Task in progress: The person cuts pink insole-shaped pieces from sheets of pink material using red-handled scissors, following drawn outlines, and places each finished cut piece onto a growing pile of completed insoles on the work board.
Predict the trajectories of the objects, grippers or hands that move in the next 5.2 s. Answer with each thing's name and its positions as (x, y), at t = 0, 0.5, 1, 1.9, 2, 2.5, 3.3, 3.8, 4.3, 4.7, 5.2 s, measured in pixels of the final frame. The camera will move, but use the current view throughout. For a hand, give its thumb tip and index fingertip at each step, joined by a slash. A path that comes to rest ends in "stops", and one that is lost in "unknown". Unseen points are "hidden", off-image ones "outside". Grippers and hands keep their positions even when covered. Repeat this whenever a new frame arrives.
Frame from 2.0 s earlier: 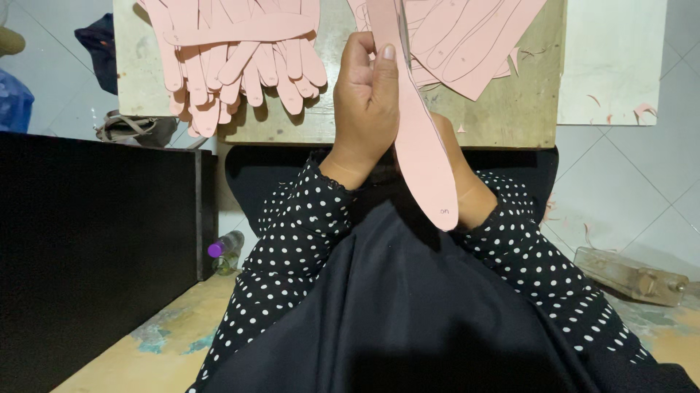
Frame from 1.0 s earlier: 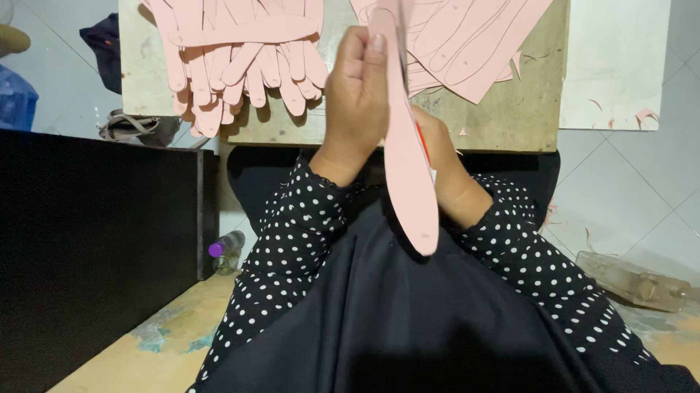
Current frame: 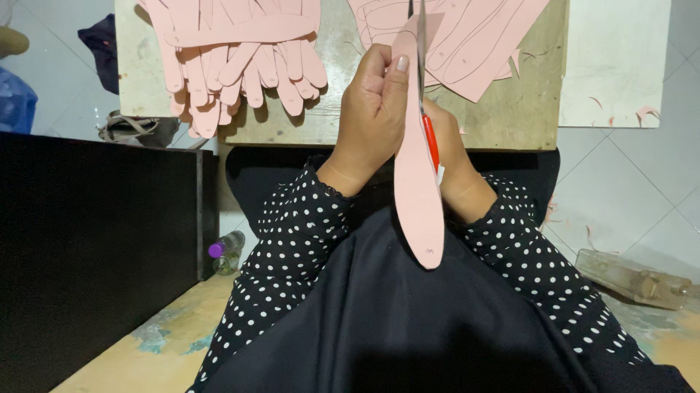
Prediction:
red-handled scissors: (425, 115) (427, 109) (435, 98) (434, 102) (435, 103) (433, 103) stops
pink insole-shaped piece: (413, 147) (398, 155) (383, 137) (358, 134) (360, 135) (360, 141) (358, 145) (363, 150) (352, 145) (322, 123) (312, 123)
left hand: (405, 62)/(407, 72) (402, 67)/(400, 82) (390, 65)/(405, 65) (390, 68)/(399, 34) (392, 71)/(398, 38) (392, 74)/(398, 41) (390, 78)/(396, 47) (390, 79)/(398, 50) (383, 73)/(393, 46) (379, 61)/(392, 38) (376, 63)/(392, 36)
right hand: (398, 121)/(395, 115) (409, 118)/(402, 112) (415, 109)/(416, 116) (416, 119)/(407, 114) (417, 120)/(406, 109) (415, 118)/(405, 101) (413, 119)/(398, 103) (414, 116)/(401, 97) (413, 116)/(414, 122) (415, 118)/(412, 128) (411, 121)/(414, 128)

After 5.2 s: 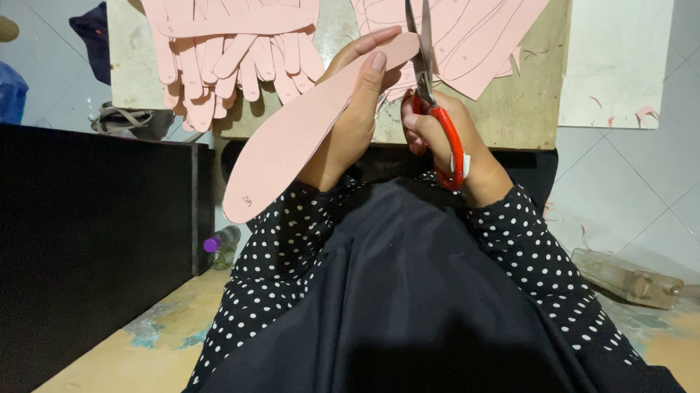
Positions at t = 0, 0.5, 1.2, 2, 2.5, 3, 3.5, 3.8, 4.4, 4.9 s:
red-handled scissors: (430, 104) (425, 101) (462, 87) (458, 93) (438, 109) (475, 90) (487, 100) (426, 133) (411, 150) (414, 148)
pink insole-shaped piece: (310, 118) (292, 105) (400, 34) (421, 29) (422, 37) (455, 126) (422, 85) (381, 70) (358, 66) (358, 63)
left hand: (376, 57)/(392, 30) (368, 52)/(384, 33) (403, 85)/(404, 53) (398, 77)/(414, 61) (405, 77)/(409, 66) (393, 88)/(408, 81) (412, 80)/(411, 85) (369, 57)/(364, 59) (348, 57)/(336, 50) (349, 60)/(338, 51)
right hand: (410, 118)/(412, 125) (410, 116)/(414, 132) (424, 90)/(408, 86) (422, 107)/(409, 107) (424, 126)/(404, 127) (480, 84)/(433, 117) (437, 115)/(438, 109) (405, 157)/(403, 137) (393, 174)/(393, 163) (404, 169)/(396, 161)

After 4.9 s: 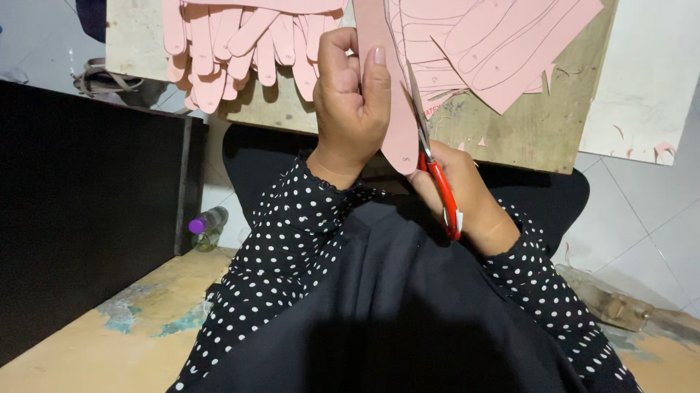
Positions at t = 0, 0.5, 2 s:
red-handled scissors: (429, 156) (432, 158) (469, 118)
pink insole-shaped piece: (388, 60) (396, 61) (335, 8)
left hand: (380, 56)/(368, 44) (392, 58)/(379, 47) (329, 4)/(321, 3)
right hand: (416, 176)/(408, 166) (410, 172)/(412, 164) (439, 130)/(443, 128)

